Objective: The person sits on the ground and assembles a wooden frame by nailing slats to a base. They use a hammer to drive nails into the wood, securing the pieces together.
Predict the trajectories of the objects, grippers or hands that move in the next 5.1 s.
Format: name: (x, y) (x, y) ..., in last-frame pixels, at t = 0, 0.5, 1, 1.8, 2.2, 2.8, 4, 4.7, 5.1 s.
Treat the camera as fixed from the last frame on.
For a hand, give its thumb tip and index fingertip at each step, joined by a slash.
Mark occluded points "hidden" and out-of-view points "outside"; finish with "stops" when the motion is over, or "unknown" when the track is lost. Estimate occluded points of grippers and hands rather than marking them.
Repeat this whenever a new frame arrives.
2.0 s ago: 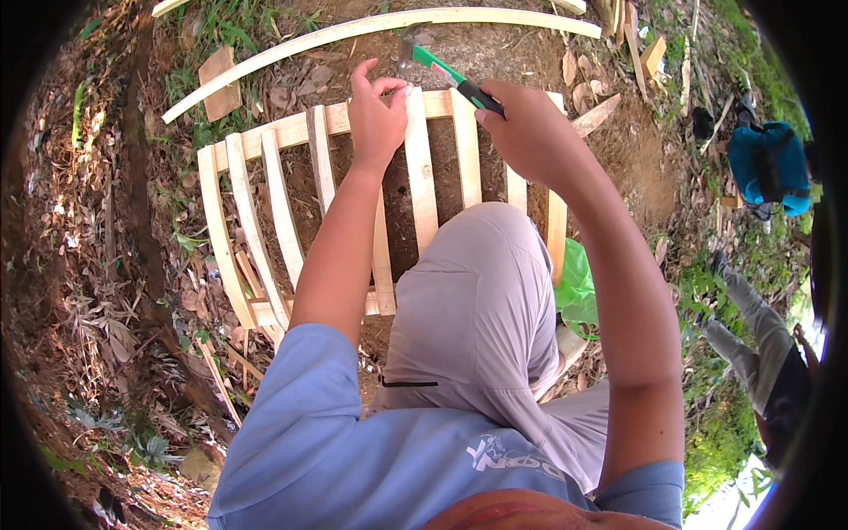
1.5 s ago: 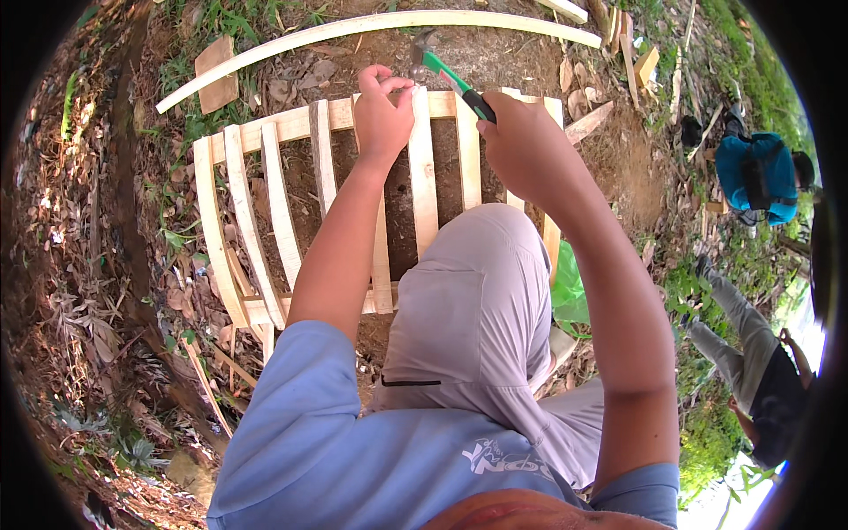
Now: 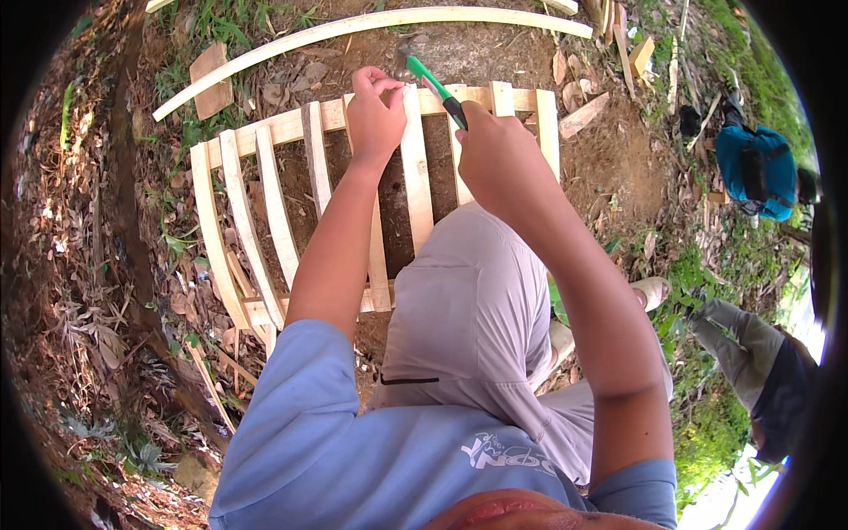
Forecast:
green-handled claw hammer: (439, 89) (479, 68) (543, 135) (446, 53) (451, 60) (438, 90) (444, 79) (437, 110) (458, 39)
left hand: (401, 88)/(379, 75) (403, 90)/(381, 74) (436, 153)/(399, 109) (429, 161)/(406, 129) stops
right hand: (469, 135)/(475, 133) (494, 143)/(504, 135) (550, 202)/(558, 176) (474, 119)/(479, 110) (477, 133)/(484, 121) (468, 139)/(474, 126) (473, 135)/(477, 118) (464, 145)/(470, 128) (463, 123)/(468, 101)

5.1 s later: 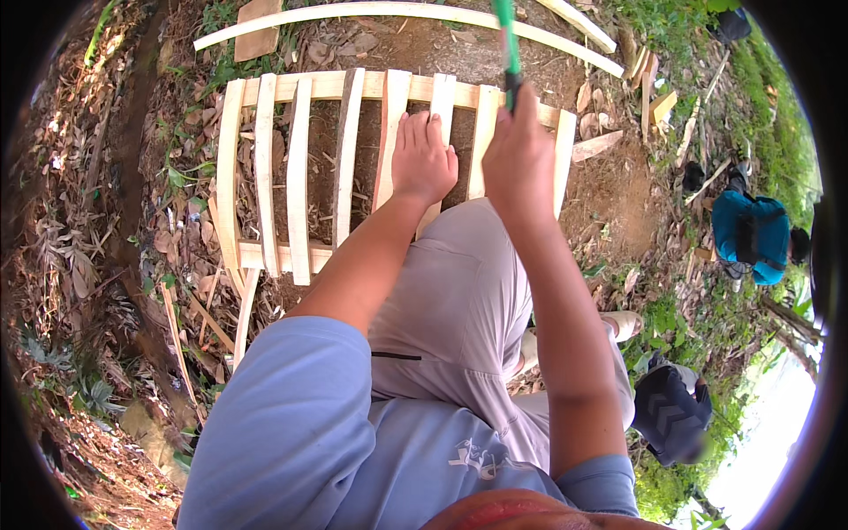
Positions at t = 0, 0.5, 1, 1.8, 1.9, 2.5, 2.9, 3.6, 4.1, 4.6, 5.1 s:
green-handled claw hammer: (510, 46) (473, 101) (488, 88) (491, 100) (509, 73) (541, 40) (552, 35) (482, 92) (502, 72) (520, 57) (527, 63)
left hand: (448, 150)/(433, 120) (448, 150)/(433, 123) (447, 146)/(420, 111) (446, 148)/(421, 120) (445, 147)/(420, 120) (444, 148)/(417, 116) (445, 148)/(417, 113) (444, 149)/(422, 123) (443, 148)/(421, 124) unknown
right hand: (496, 117)/(504, 100) (487, 134)/(494, 125) (502, 134)/(508, 127) (515, 134)/(517, 109) (526, 123)/(530, 94) (536, 108)/(546, 73) (536, 99)/(546, 66) (507, 144)/(509, 112) (519, 125)/(523, 92) (522, 113)/(531, 74) (521, 123)/(528, 90)

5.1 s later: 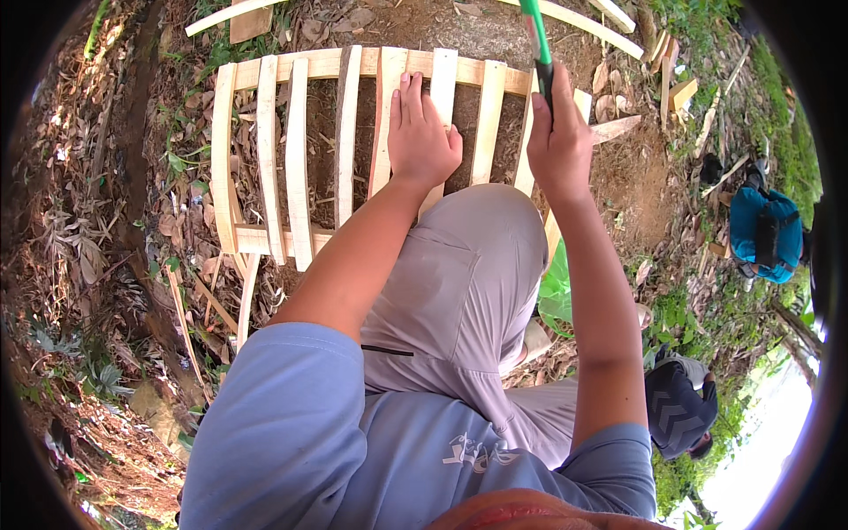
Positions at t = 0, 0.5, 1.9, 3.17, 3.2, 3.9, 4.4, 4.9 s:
green-handled claw hammer: (539, 37) (498, 76) (668, 301) (658, 279) (659, 278) (674, 334) (662, 368) (658, 361)
slatted wooden frame: (383, 150) (383, 150) (383, 150) (383, 150) (383, 150) (383, 150) (403, 124) (414, 125)
left hand: (451, 128)/(427, 99) (452, 127)/(428, 103) (594, 219)/(570, 207) (542, 274)/(545, 269) (542, 276)/(544, 272) (441, 231)/(451, 234) (243, 181)/(227, 180) (262, 174)/(243, 173)
right hand: (532, 102)/(540, 66) (516, 127)/(519, 93) (652, 311)/(644, 308) (647, 293)/(641, 295) (647, 292)/(641, 294) (667, 339)/(663, 340) (658, 361)/(655, 362) (655, 363)/(652, 362)

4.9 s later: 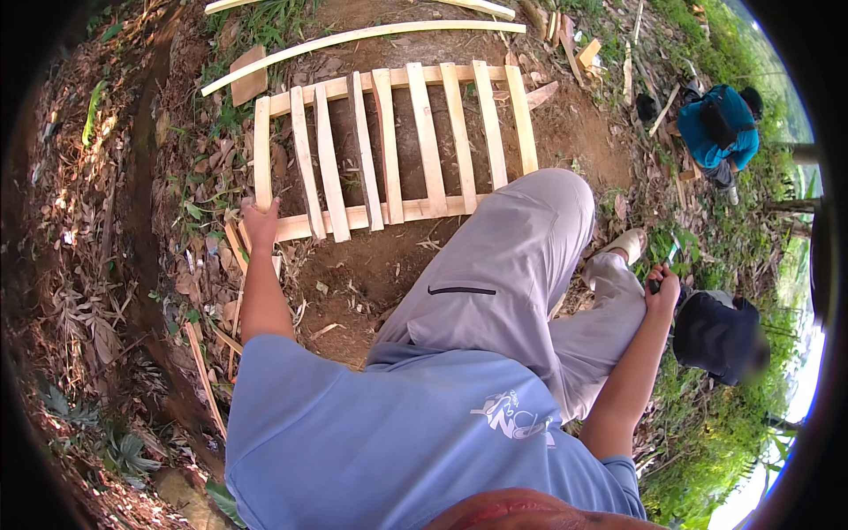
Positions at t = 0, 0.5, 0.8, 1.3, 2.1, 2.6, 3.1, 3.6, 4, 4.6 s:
slatted wooden frame: (392, 146) (419, 144) stops
wooden slat with dark bark edge: (364, 151) (364, 151) (364, 151) (364, 151) (364, 151) (396, 139) stops
wooden slat with reddish edge: (390, 146) (390, 146) (390, 146) (419, 140) stops
left hand: (279, 197)/(262, 203) (290, 175)/(265, 182) (412, 198)/(401, 167) (416, 219)/(431, 184) (435, 205)/(432, 172) (422, 166)/(401, 148) (423, 222)/(430, 189) stops

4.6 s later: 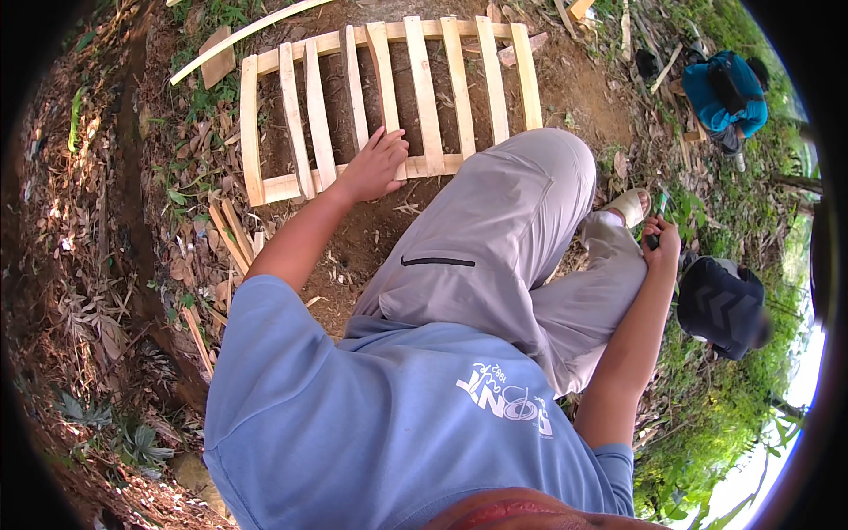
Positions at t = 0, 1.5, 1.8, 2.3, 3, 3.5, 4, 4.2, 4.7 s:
left hand: (402, 183)/(402, 154) (403, 183)/(403, 152) (412, 179)/(400, 143) (373, 112)/(345, 97) (366, 110)/(343, 101) (366, 109)/(344, 101) (330, 110)/(304, 100) (308, 128)/(281, 125) (302, 134)/(281, 134)

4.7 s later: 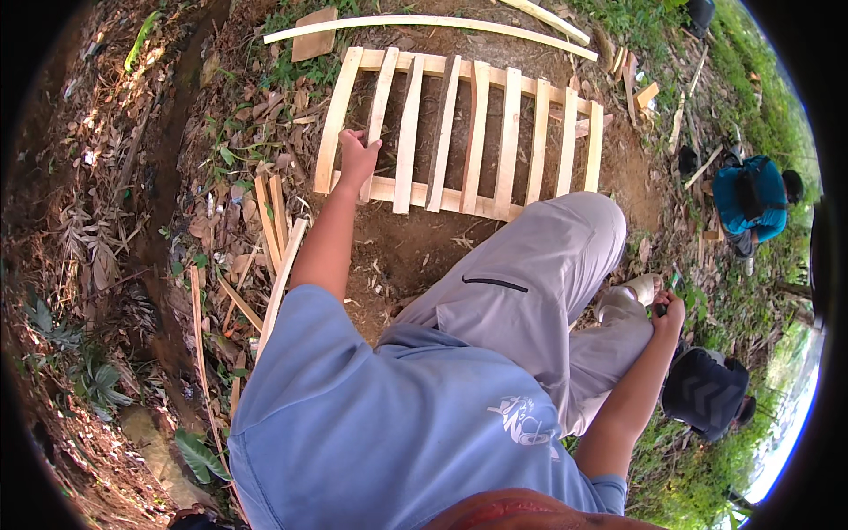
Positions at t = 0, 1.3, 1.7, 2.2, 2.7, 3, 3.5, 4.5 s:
left hand: (380, 140)/(359, 132) (359, 203)/(370, 172) (361, 198)/(376, 172) (362, 194)/(376, 171) (416, 159)/(399, 136) (413, 153)/(399, 129) (412, 146)/(400, 125) (415, 141)/(403, 122)

